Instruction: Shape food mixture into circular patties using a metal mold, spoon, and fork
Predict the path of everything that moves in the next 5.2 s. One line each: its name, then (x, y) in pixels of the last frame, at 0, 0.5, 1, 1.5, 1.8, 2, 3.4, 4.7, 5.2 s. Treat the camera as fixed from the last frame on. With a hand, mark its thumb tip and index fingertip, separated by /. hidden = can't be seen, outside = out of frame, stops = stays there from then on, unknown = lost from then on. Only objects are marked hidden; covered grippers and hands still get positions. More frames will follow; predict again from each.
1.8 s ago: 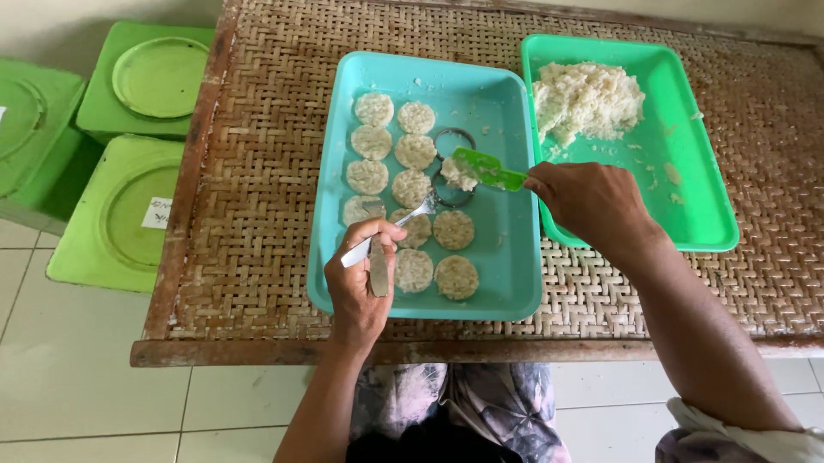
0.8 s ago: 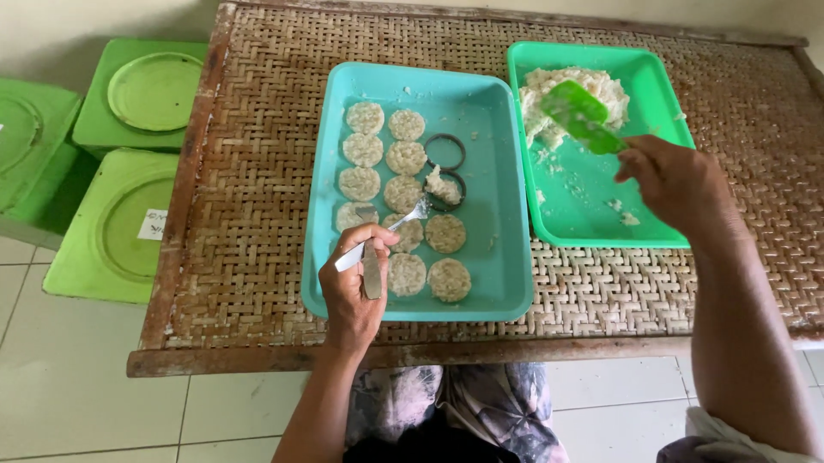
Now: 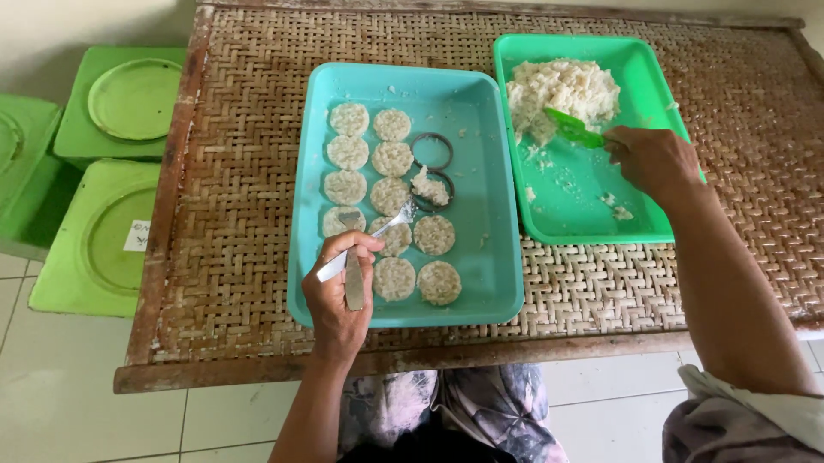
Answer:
green plastic spatula: (594, 139) (590, 172) (528, 140) (482, 152) (482, 149) (520, 141) (618, 199) stops
metal fork: (369, 239) (369, 242) (364, 243) (364, 243) (360, 245) (361, 244) (356, 126) (378, 185) (382, 187)
metal fork: (353, 262) (352, 263) (349, 266) (349, 265) (346, 266) (346, 267) (490, 115) (475, 156) (471, 157)
left hand: (368, 254)/(373, 246) (364, 254)/(371, 248) (360, 253)/(371, 252) (358, 252)/(369, 251) (354, 252)/(367, 253) (352, 253)/(366, 255) (352, 124)/(366, 123) (371, 185)/(385, 187) (380, 188)/(393, 191)
right hand: (615, 153)/(610, 143) (602, 172)/(607, 196) (550, 144)/(542, 157) (509, 151)/(516, 159) (507, 149)/(511, 153) (543, 151)/(544, 153) (557, 100)/(537, 106) (498, 135)/(477, 141) (487, 141)/(474, 144)

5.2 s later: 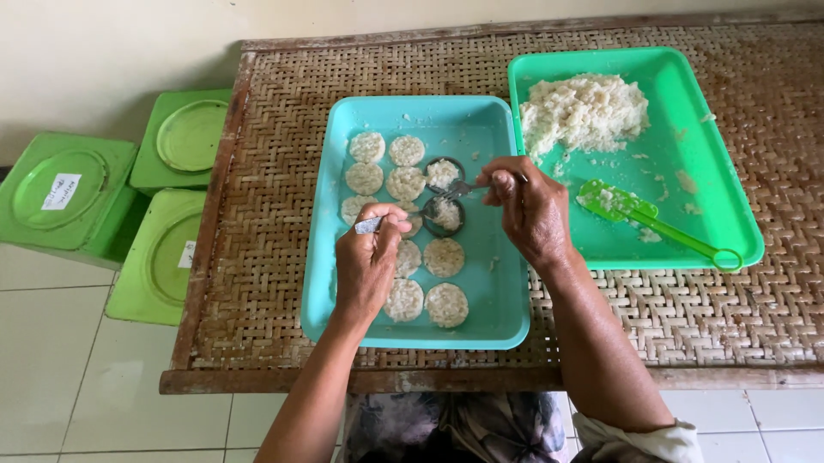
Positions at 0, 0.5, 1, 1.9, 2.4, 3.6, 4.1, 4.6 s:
metal fork: (395, 217) (396, 214) (399, 214) (376, 217) (384, 223) (384, 221) (392, 216) (394, 221)
left hand: (393, 218)/(406, 221) (391, 214)/(405, 213) (397, 211)/(410, 212) (367, 218)/(382, 219) (379, 224)/(391, 223) (380, 221)/(394, 220) (390, 216)/(404, 215) (394, 218)/(407, 218)
right hand: (499, 168)/(487, 171) (500, 168)/(488, 174) (494, 174)/(485, 177) (495, 174)/(486, 180) (486, 179)/(474, 183) (490, 177)/(477, 179) (490, 173)/(480, 183) (508, 169)/(495, 177)

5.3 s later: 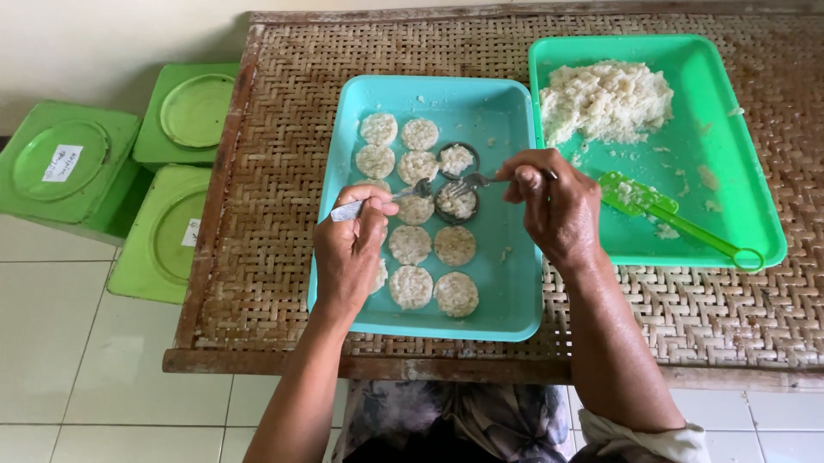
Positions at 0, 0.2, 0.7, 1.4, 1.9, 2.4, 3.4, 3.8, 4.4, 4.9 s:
metal fork: (384, 201) (379, 204) (380, 209) (391, 212) (398, 210) (402, 217) (405, 218) (404, 208) (412, 218) (405, 220)
metal fork: (500, 180) (495, 181) (481, 200) (483, 189) (486, 193) (499, 188) (498, 183) (502, 178) (505, 183) (500, 185)
left hand: (375, 202)/(390, 201) (372, 203)/(387, 203) (373, 210)/(388, 209) (390, 212)/(404, 211) (398, 209)/(412, 208) (402, 215)/(416, 216) (404, 218)/(416, 218) (402, 209)/(414, 208) (416, 218)/(428, 218) (404, 219)/(416, 220)
right hand: (523, 164)/(507, 169) (518, 162)/(504, 166) (491, 182)/(481, 179) (488, 177)/(488, 173) (485, 177)/(484, 175) (525, 160)/(507, 168) (521, 158)/(501, 165) (525, 156)/(506, 162) (535, 156)/(513, 166) (521, 159)/(502, 167)

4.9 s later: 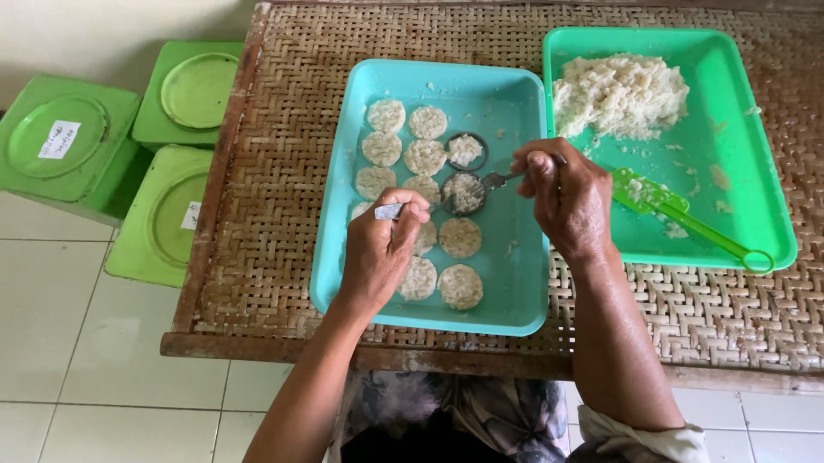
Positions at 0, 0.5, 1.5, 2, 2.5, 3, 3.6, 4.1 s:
metal fork: (413, 208) (402, 206) (426, 147) (439, 134) (437, 133) (413, 128) (416, 133) (420, 134)
metal fork: (514, 175) (512, 178) (521, 140) (523, 143) (522, 140) (516, 135) (511, 143) (512, 136)
left hand: (413, 207)/(425, 208) (403, 204)/(416, 204) (422, 146)/(436, 146) (437, 135)/(448, 134) (435, 134)/(446, 132) (406, 125)/(422, 123) (413, 130)/(425, 131) (420, 133)/(431, 132)
right hand: (538, 149)/(516, 157) (539, 149)/(516, 159) (539, 139)/(528, 128) (534, 141)/(521, 141) (536, 141)/(520, 139) (540, 138)/(520, 139) (522, 144)/(506, 141) (529, 141)/(510, 138)

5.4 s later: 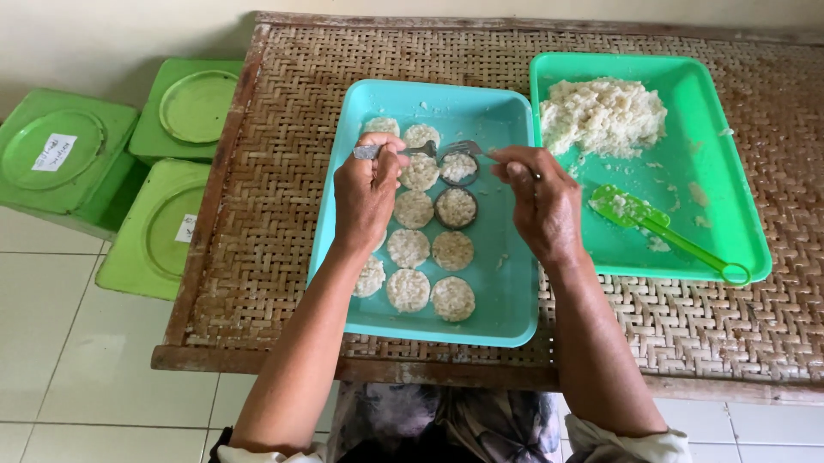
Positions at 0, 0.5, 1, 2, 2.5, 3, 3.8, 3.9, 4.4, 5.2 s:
metal fork: (395, 150) (392, 153) (397, 156) (409, 162) (412, 167) (409, 164) stops
metal fork: (494, 156) (495, 165) (493, 165) (492, 168) (504, 166) (511, 164) (506, 157) (508, 157) (513, 157) (503, 164)
left hand: (392, 148)/(405, 147) (387, 151)/(401, 152) (394, 157)/(405, 155) (405, 160)/(416, 160) (411, 166)/(422, 168) (407, 163)/(418, 164) stops
right hand: (513, 160)/(494, 157) (512, 161)/(496, 163) (507, 158)/(493, 164) (507, 160)/(494, 166) (533, 156)/(513, 165) (527, 157)/(513, 164) (514, 155)/(501, 157) (520, 155)/(505, 157) (531, 153)/(514, 156) (521, 158)/(505, 161)

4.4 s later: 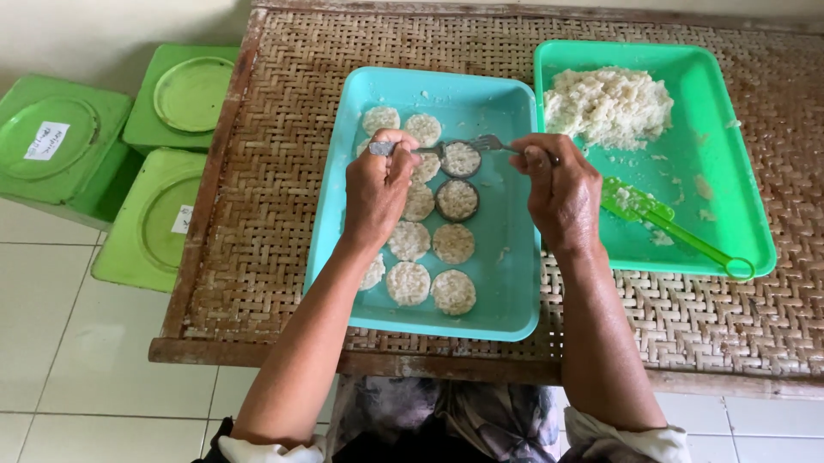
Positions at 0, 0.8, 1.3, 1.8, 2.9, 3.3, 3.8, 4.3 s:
metal fork: (406, 150) (409, 152) (415, 163) (410, 157) (411, 157) (403, 157) (383, 182) (400, 196)
metal fork: (515, 149) (504, 156) (511, 160) (505, 158) (650, 134) (662, 133) (524, 179) (508, 178)
left hand: (403, 150)/(415, 149) (406, 151)/(418, 151) (411, 164)/(422, 164) (407, 157)/(420, 157) (408, 162)/(420, 160) (401, 160)/(411, 158) (369, 181)/(385, 183) (393, 195)/(406, 197)
right hand: (533, 145)/(516, 148) (523, 150)/(507, 153) (532, 150)/(515, 159) (534, 151)/(515, 160) (689, 125)/(666, 130) (723, 126)/(703, 130) (556, 154)/(530, 169) (538, 156)/(515, 170)

